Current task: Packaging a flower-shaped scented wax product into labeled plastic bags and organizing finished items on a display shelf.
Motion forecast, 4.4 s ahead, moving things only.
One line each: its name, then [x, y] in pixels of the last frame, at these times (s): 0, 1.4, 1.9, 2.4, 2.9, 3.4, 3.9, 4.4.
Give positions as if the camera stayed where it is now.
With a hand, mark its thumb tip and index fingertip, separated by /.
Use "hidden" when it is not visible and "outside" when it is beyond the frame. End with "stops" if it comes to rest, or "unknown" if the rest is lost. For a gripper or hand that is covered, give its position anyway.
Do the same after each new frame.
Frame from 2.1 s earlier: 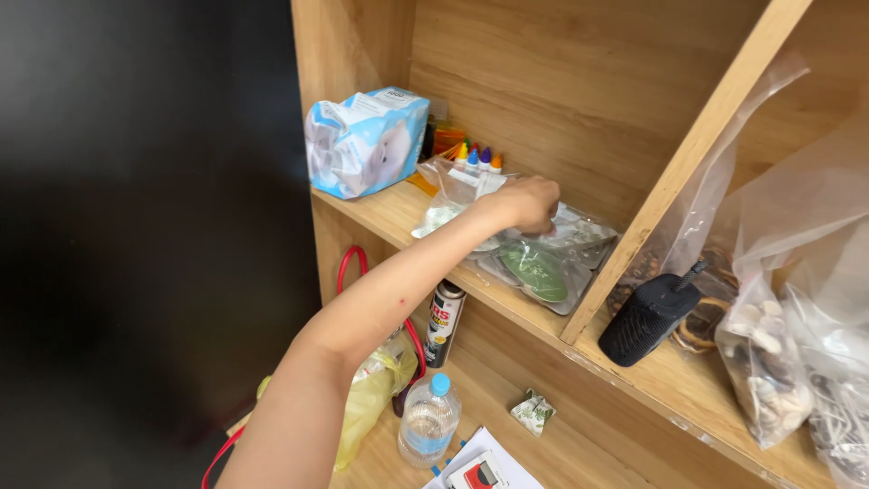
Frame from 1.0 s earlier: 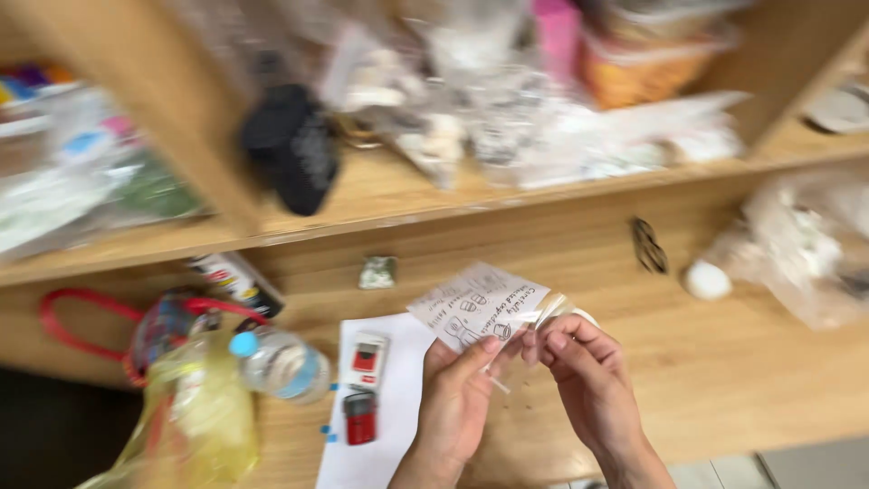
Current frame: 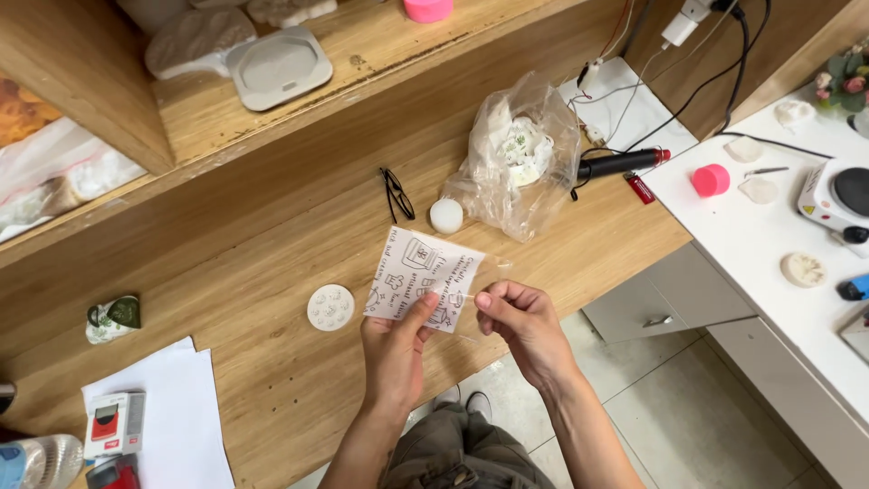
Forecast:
printed clear plastic bag: [428, 281] [344, 274] [579, 270] outside outside outside outside outside
left hand: [428, 300]/[424, 281] [354, 285]/[357, 273] [581, 279]/[580, 270] outside outside outside outside outside
right hand: [484, 297]/[485, 308] [543, 169]/[542, 164] [716, 322]/[692, 305] outside outside outside outside outside

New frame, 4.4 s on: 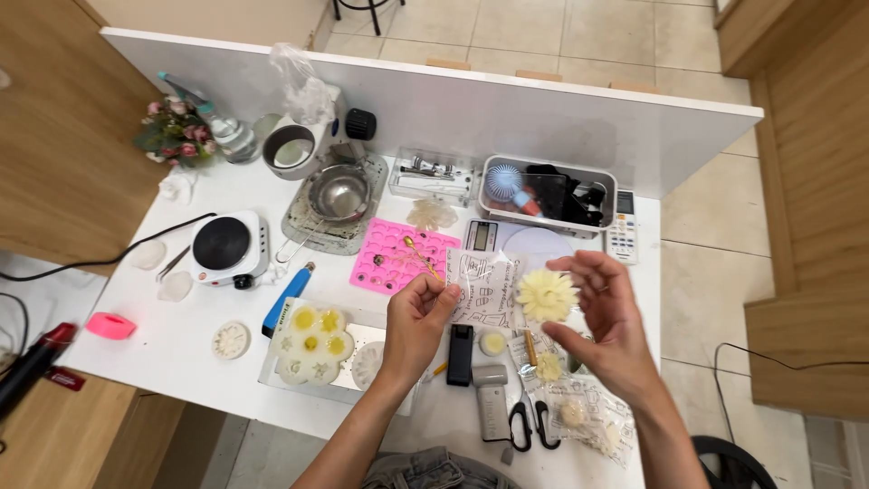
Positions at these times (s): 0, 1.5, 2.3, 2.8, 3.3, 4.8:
printed clear plastic bag: [485, 288] [488, 278] [511, 325] [529, 294] [529, 297] [526, 333]
pale yellow wax flower: [546, 295] [494, 279] [507, 335] [516, 299] [514, 299] [517, 341]
left hand: [455, 287]/[450, 302] [434, 284]/[495, 247] [489, 286]/[512, 253] [498, 266]/[509, 256] [488, 257]/[485, 229] [493, 290]/[490, 289]
right hand: [542, 329]/[571, 256] [500, 296]/[536, 218] [558, 315]/[548, 311] [591, 298]/[588, 294] [592, 289]/[616, 253] [546, 314]/[548, 276]

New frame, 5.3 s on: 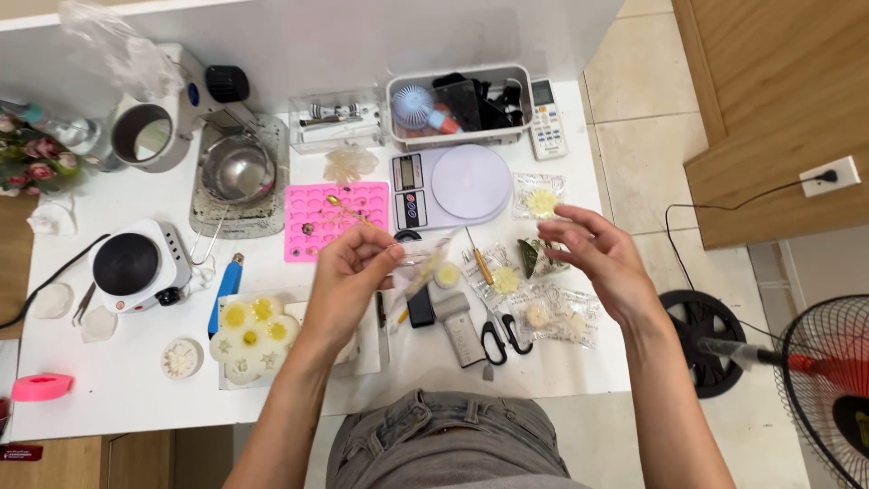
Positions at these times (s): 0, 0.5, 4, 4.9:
printed clear plastic bag: [421, 276] [609, 220] hidden [563, 253]
pale yellow wax flower: [424, 274] [605, 233] hidden [565, 255]
green leaf-print gift box: hidden hidden outside [313, 483]
green leaf-print gift box: [542, 257] [542, 257] hidden outside
left hand: [396, 249]/[394, 248] [462, 256]/[465, 238] outside outside
right hand: [564, 230]/[555, 213] [626, 221]/[622, 213] outside outside

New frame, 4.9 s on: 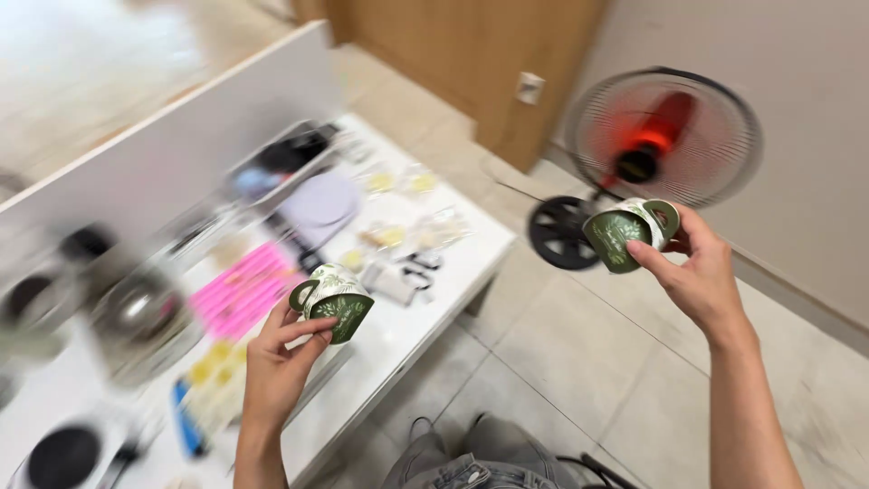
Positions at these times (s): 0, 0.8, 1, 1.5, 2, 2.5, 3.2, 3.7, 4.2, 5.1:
green leaf-print gift box: [335, 304] [609, 25] [592, 13] outside outside outside outside outside outside outside
green leaf-print gift box: [629, 234] [735, 17] [694, 3] outside outside outside outside outside outside outside
left hand: [329, 332]/[332, 312] [578, 58]/[576, 30] [568, 46]/[547, 15] outside outside outside outside outside outside outside
right hand: [628, 242]/[646, 204] [737, 23]/[747, 9] [700, 5]/outside outside outside outside outside outside outside outside

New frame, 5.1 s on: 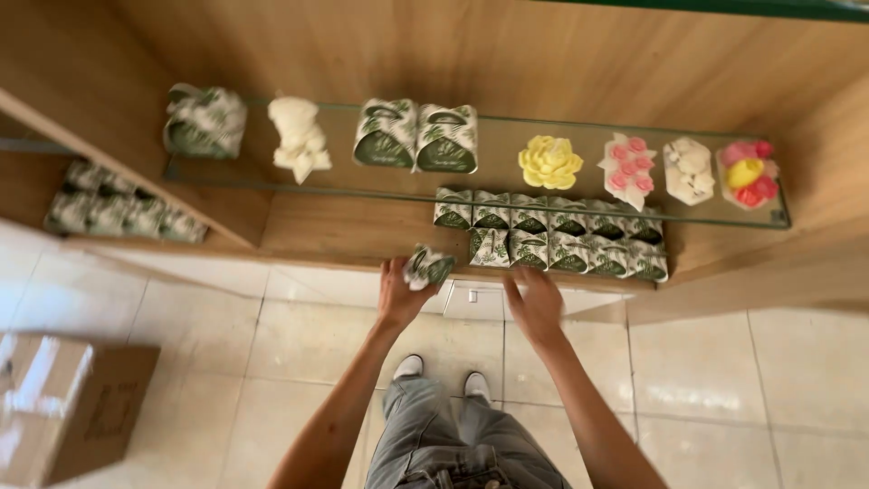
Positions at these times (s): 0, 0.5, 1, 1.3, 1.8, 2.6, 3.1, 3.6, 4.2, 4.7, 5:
green leaf-print gift box: [428, 268] [390, 284] [459, 246] [457, 246] [445, 247] [467, 249] [451, 249] stops
green leaf-print gift box: [489, 247] [485, 255] [495, 250] [495, 250] [474, 273] [507, 253] [489, 253] stops
left hand: [436, 287]/[410, 256] [397, 304]/[373, 275] [476, 271]/[439, 247] [475, 260]/[433, 235] [447, 264]/[437, 230] [455, 254]/[446, 218] [465, 256]/[434, 216] [398, 191]/[364, 129] [397, 197]/[370, 130] [315, 160]/[257, 121] [307, 143]/[269, 117]
right hand: [506, 279]/[517, 275] [504, 257]/[495, 248] [522, 322]/[524, 306] [499, 311]/[502, 296] [477, 295]/[491, 271] [494, 288]/[505, 274] [494, 303]/[499, 285] [450, 185]/[450, 138] [474, 192]/[480, 147] [488, 237]/[492, 217] [496, 245]/[498, 226]

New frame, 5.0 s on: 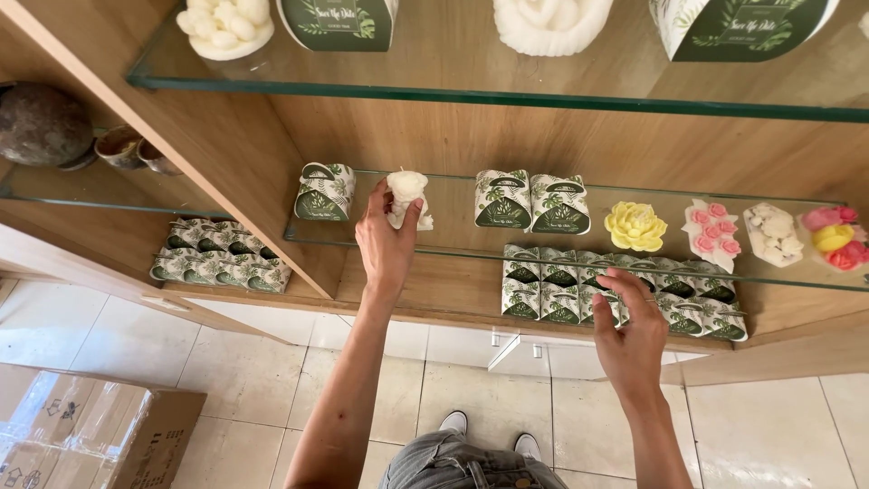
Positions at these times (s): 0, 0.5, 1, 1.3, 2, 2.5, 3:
white bear-shaped candle: [407, 200] [426, 198] [426, 198] [426, 198] hidden hidden hidden
left hand: [420, 201]/[387, 179] [432, 203]/[384, 170] [574, 348]/[564, 340] [746, 405]/[746, 397] outside outside outside
right hand: [597, 295]/[599, 277] [611, 307]/[614, 292] [687, 374]/[686, 378] outside outside outside outside

